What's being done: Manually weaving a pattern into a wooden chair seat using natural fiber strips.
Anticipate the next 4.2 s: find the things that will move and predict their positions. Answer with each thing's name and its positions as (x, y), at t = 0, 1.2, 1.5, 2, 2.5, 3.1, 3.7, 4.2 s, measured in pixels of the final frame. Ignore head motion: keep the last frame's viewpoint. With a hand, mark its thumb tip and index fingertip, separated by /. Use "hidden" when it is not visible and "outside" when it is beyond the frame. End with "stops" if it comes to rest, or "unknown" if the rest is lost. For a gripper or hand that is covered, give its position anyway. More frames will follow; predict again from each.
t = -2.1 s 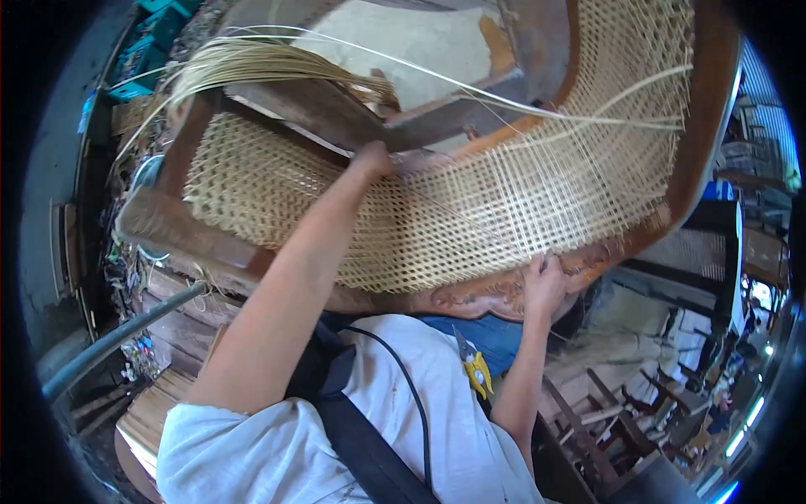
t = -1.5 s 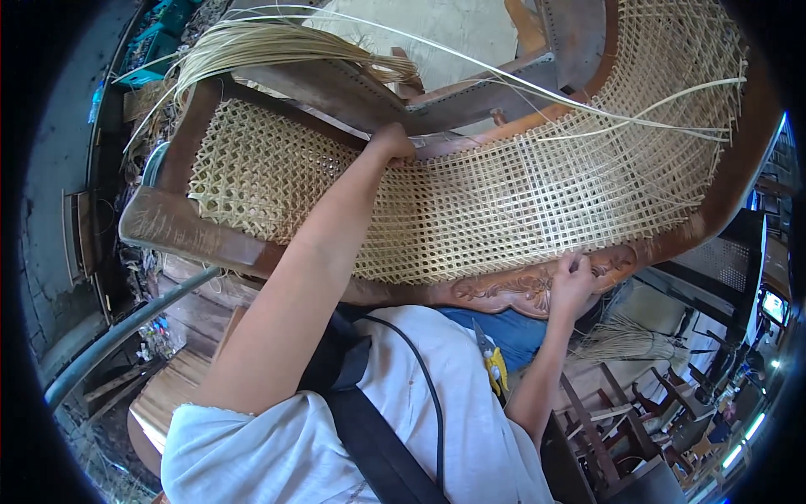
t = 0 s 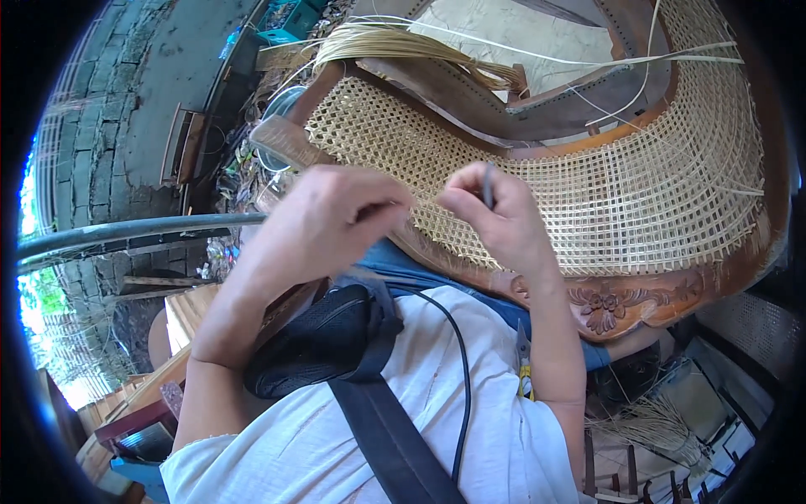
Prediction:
small metal weaving tool: (489, 185) (411, 207) (410, 208) (409, 212) (415, 208) (422, 204) (419, 204) hidden
thin rattan weaving strip: (426, 202) (402, 211) (402, 212) (403, 213) (429, 192) (414, 199) (413, 201) (444, 189)
left hand: (398, 212)/(408, 195) (391, 210)/(385, 205) (389, 212)/(383, 208) (394, 211)/(387, 209) (409, 194)/(402, 191) (404, 194)/(395, 194) (405, 199)/(396, 199) (418, 194)/(417, 188)
right hand: (450, 190)/(454, 198) (424, 210)/(426, 214) (421, 210)/(425, 214) (416, 212)/(424, 214) (452, 192)/(470, 197) (433, 207)/(436, 208) (433, 204)/(433, 203) (468, 187)/(486, 196)

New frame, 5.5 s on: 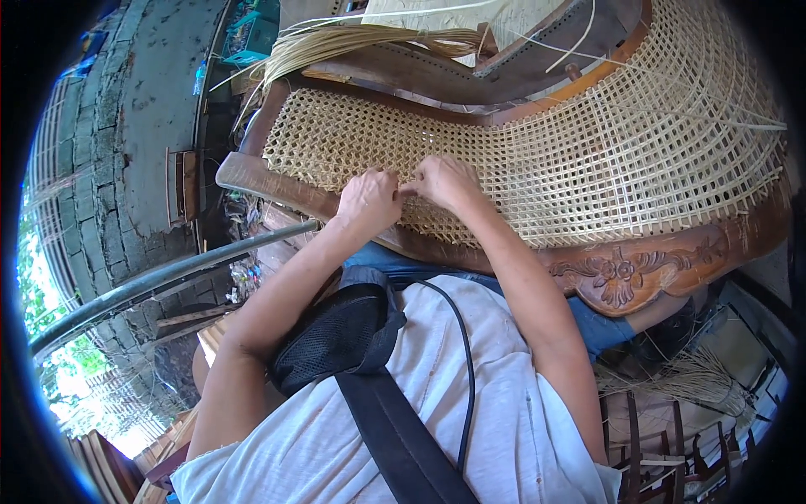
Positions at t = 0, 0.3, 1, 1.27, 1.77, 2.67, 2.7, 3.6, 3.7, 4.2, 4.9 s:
small metal weaving tool: hidden (337, 236) hidden hidden hidden hidden hidden (408, 187) (404, 188) (397, 191) (443, 175)
thin rattan weaving strip: (401, 189) (387, 203) (422, 167) (430, 155) (437, 156) hidden hidden (359, 205) (359, 205) (358, 207) (400, 194)
left hand: (393, 192)/(387, 192) (352, 238)/(337, 236) (358, 232)/(354, 234) (360, 223)/(358, 228) (367, 220)/(364, 213) (357, 165)/(354, 162) (353, 164)/(350, 161) (327, 210)/(328, 203) (328, 208)/(329, 201) (332, 208)/(334, 200) (365, 216)/(363, 209)
right hand: (408, 186)/(428, 184) (436, 163)/(449, 167) (468, 129)/(468, 125) (490, 109)/(493, 105) (442, 169)/(446, 137) (368, 199)/(379, 195) (364, 200)/(375, 196) (390, 211)/(396, 214) (390, 212)/(397, 215) (385, 216)/(390, 214) (424, 178)/(433, 172)

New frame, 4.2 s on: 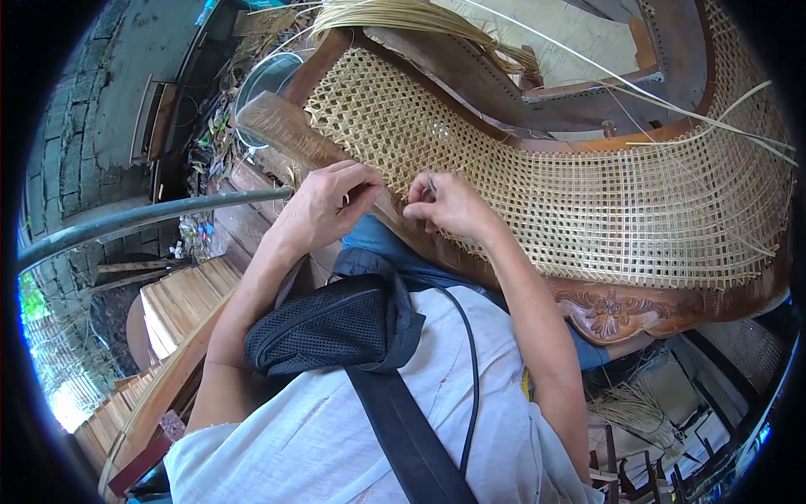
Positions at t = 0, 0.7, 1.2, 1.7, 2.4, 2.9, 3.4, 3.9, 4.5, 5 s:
small metal weaving tool: (432, 188) (473, 184) (465, 174) (471, 168) (523, 173) (572, 180) hidden hidden hidden hidden
thin rattan weaving strip: (394, 195) (433, 192) (430, 190) (432, 180) (536, 140) (489, 131) (444, 179) (432, 186) (435, 179) (484, 175)
left hand: (376, 190)/(379, 182) (400, 207)/(397, 198) (400, 207)/(394, 204) (398, 193)/(391, 185) (525, 137)/(512, 144) (477, 129)/(463, 140) (430, 172)/(413, 175) (422, 178)/(407, 175) (430, 177)/(418, 168) (467, 177)/(453, 166)
right hand: (413, 211)/(417, 209) (455, 181)/(463, 178) (443, 185)/(453, 187) (448, 178)/(460, 183) (557, 150)/(561, 157) (588, 123)/(557, 128) (469, 196)/(466, 193) (451, 181)/(446, 175) (452, 179)/(454, 179) (508, 176)/(521, 178)

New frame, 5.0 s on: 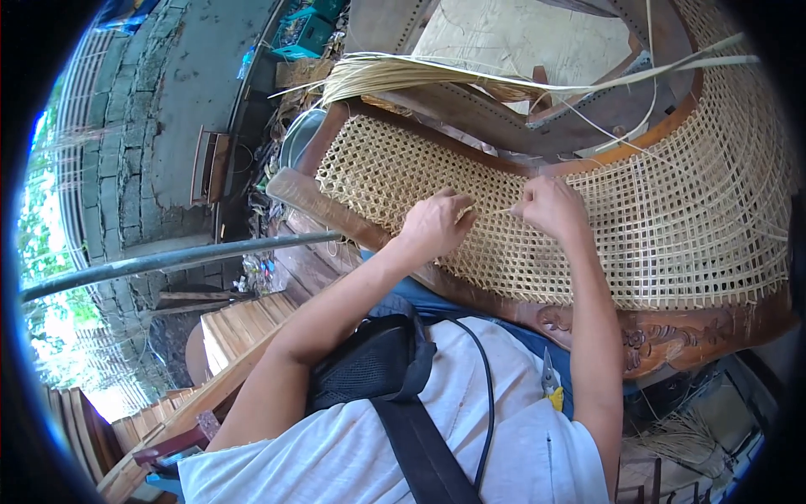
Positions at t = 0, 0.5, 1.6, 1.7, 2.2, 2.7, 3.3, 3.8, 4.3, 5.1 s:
small metal weaving tool: hidden (469, 220) hidden hidden hidden hidden hidden (548, 192) (585, 173) (543, 165)
thin rattan weaving strip: (494, 210) (457, 214) (498, 195) (499, 193) (465, 205) (470, 206) (464, 206) (471, 202) (499, 187) (513, 168)
left hand: (476, 215)/(465, 204) (448, 209)/(437, 206) (480, 199)/(468, 197) (495, 197)/(483, 204) (455, 203)/(447, 201) (460, 214)/(455, 206) (454, 235)/(433, 223) (445, 233)/(438, 231) (444, 230)/(435, 227) (500, 166)/(494, 172)
right hand: (517, 209)/(532, 209) (486, 219)/(485, 217) (518, 187)/(531, 188) (508, 192)/(523, 195) (486, 206)/(481, 205) (483, 208)/(484, 201) (484, 212)/(489, 208) (489, 196)/(498, 193) (538, 171)/(538, 169) (547, 182)/(557, 175)

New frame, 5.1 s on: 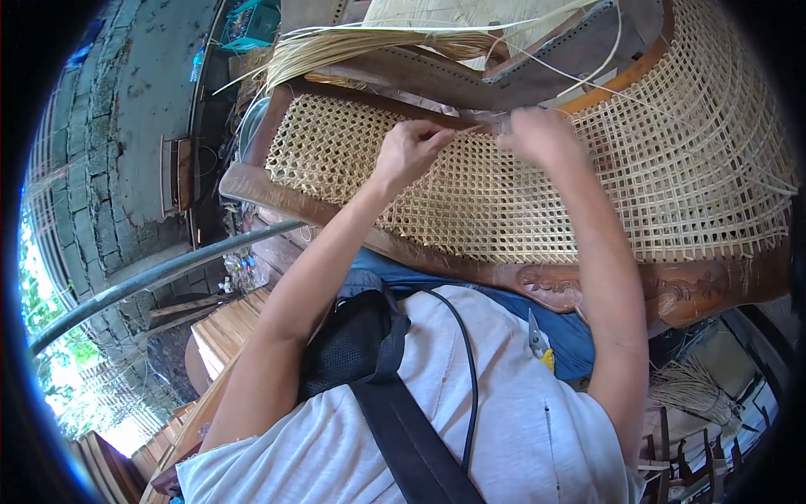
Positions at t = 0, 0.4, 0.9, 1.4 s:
small metal weaving tool: (501, 122) (452, 173) (443, 175) hidden
thin rattan weaving strip: (469, 130) (434, 174) (434, 177) (464, 147)
left hand: (454, 129)/(449, 136) (420, 166)/(411, 166) (421, 170)/(409, 171) (457, 147)/(451, 156)
right hand: (507, 139)/(518, 131) (473, 171)/(468, 171) (461, 162)/(457, 162) (476, 146)/(495, 144)

